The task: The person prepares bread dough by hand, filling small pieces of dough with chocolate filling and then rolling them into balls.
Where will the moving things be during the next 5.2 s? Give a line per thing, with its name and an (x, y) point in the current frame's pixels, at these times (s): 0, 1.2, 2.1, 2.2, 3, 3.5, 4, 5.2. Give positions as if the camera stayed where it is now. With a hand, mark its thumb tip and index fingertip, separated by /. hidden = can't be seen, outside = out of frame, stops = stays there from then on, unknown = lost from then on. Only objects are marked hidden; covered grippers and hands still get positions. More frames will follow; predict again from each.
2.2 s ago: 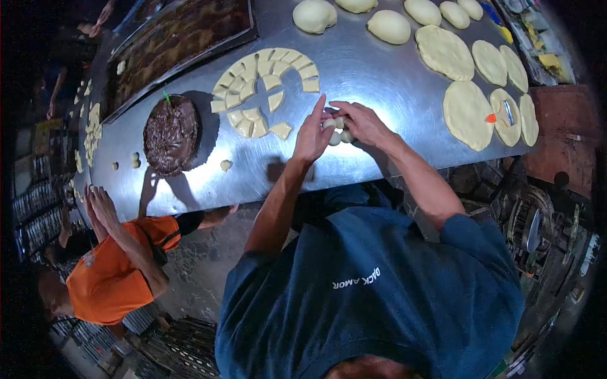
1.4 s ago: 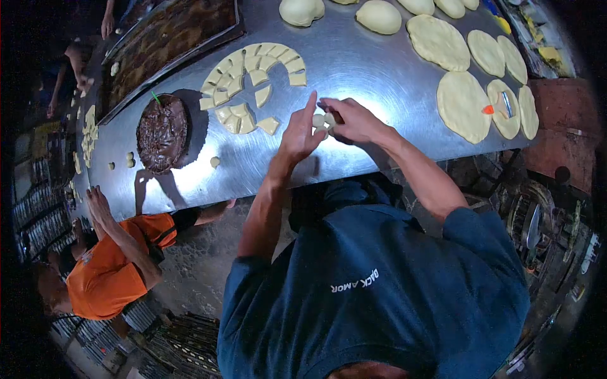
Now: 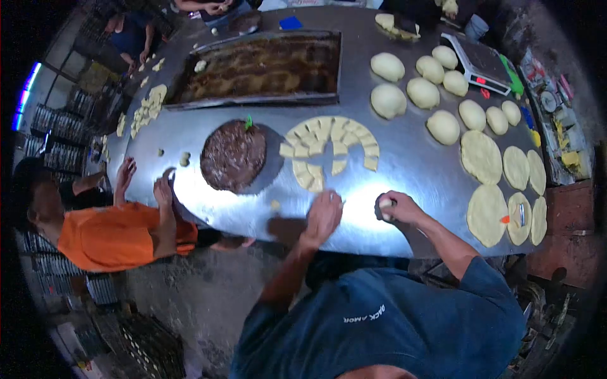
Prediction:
cluster of four small dough balls: (385, 205) (313, 81) stops
small dough piece: (340, 201) (342, 199) (236, 163) (238, 167) (259, 206) (306, 210) (272, 210) (318, 217)
left hand: (340, 205)/(338, 202) (340, 200)/(341, 193) (259, 231)/(257, 221) (251, 234)/(249, 225) (256, 214)/(256, 208) (297, 215)/(298, 209) (270, 215)/(272, 203) (317, 222)/(318, 204)
right hand: (382, 207)/(380, 204) (344, 200)/(346, 193) (243, 172)/(226, 169) (253, 172)/(237, 171) (263, 204)/(249, 200) (315, 216)/(309, 203) (276, 212)/(273, 206) (329, 218)/(328, 213)

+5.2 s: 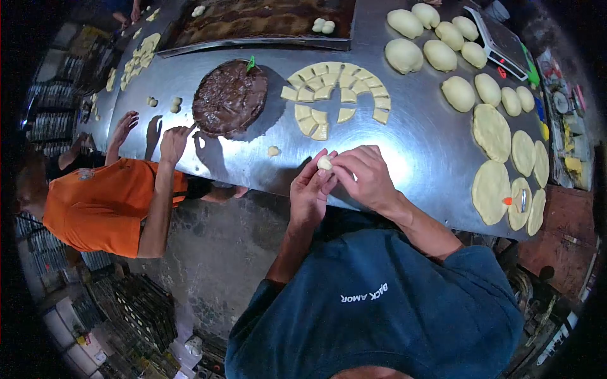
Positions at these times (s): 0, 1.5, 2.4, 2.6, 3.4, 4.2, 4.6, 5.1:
small dough piece: (324, 165) hidden (385, 156) (360, 137) (365, 137) stops
small dough piece: (345, 115) hidden (275, 176) (274, 176) (365, 160) (272, 130) (241, 122) (277, 163)
left hand: (322, 171)/(324, 152) (342, 121)/(346, 115) (271, 174)/(268, 165) (270, 174)/(268, 167) (354, 158)/(361, 153) (240, 194)/(236, 183) (238, 170)/(239, 161) (259, 169)/(261, 164)
right hand: (338, 167)/(337, 161) (397, 187)/(396, 186) (384, 158)/(389, 144) (356, 145)/(361, 129) (371, 161)/(365, 147) (239, 120)/(226, 120) (239, 122)/(229, 121) (278, 146)/(270, 147)

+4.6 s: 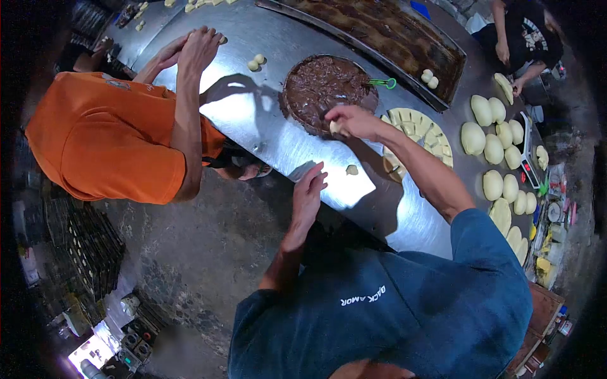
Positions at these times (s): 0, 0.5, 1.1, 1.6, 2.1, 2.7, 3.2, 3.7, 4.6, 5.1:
small dough piece: (335, 126) (380, 193) (418, 235) (370, 189) (401, 192) (440, 229) (449, 233) hidden hidden (449, 244)
small dough piece: (449, 168) (449, 168) (449, 168) (449, 168) (449, 168) (449, 168) (449, 168) (440, 189) (420, 231) (429, 233)
left hand: (323, 177)/(324, 166) (367, 193)/(369, 189) (417, 234)/(418, 225) (363, 190)/(369, 181) (396, 194)/(398, 180) (435, 231)/(437, 218) (442, 207)/(442, 196) (450, 216)/(448, 212) (417, 227)/(422, 219) (429, 237)/(434, 228)
right hand: (341, 128)/(326, 119) (394, 182)/(381, 177) (429, 237)/(429, 229) (383, 195)/(383, 188) (414, 198)/(415, 193) (449, 240)/(453, 236) (447, 240)/(451, 237) (437, 251)/(439, 250) (453, 227)/(455, 227) (453, 245)/(454, 235)

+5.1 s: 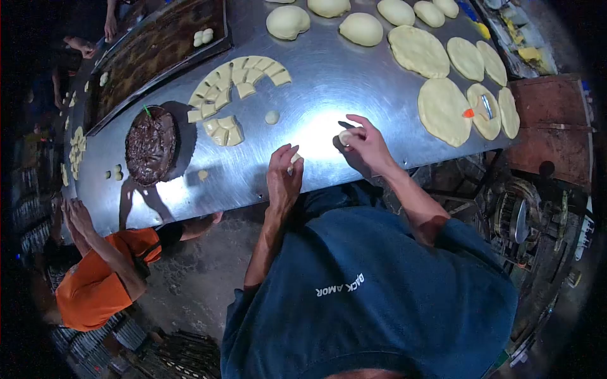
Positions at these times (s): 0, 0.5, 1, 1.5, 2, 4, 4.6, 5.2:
small dough piece: (346, 137) (329, 145) (320, 140) (353, 142) hidden (271, 117) stops
small dough piece: (295, 157) (294, 159) (293, 160) (292, 161) (234, 165) (248, 162) (279, 145) (250, 163)
left hand: (300, 160)/(296, 147) (318, 152)/(317, 140) (310, 149)/(309, 142) (282, 161)/(272, 152) (232, 168)/(224, 156) (208, 180)/(194, 167) (271, 145)/(275, 136) (234, 168)/(235, 156)
right hand: (347, 136)/(344, 124) (336, 136)/(322, 134) (328, 141)/(324, 132) (350, 145)/(351, 140) (316, 132)/(314, 128) (243, 169)/(243, 162) (291, 150)/(286, 124) (253, 160)/(248, 146)

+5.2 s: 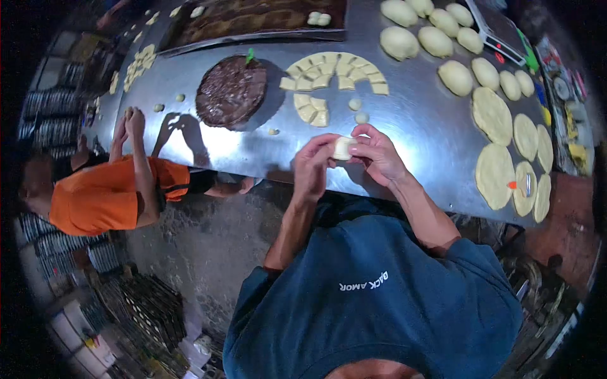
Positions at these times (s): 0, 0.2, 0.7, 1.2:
small dough piece: (343, 148) (314, 129) (274, 119) (243, 113)
left hand: (330, 145)/(332, 135) (308, 143)/(308, 129) (245, 168)/(241, 159) (242, 149)/(248, 142)
right hand: (352, 146)/(350, 132) (318, 129)/(317, 116) (244, 107)/(230, 108) (243, 112)/(233, 111)

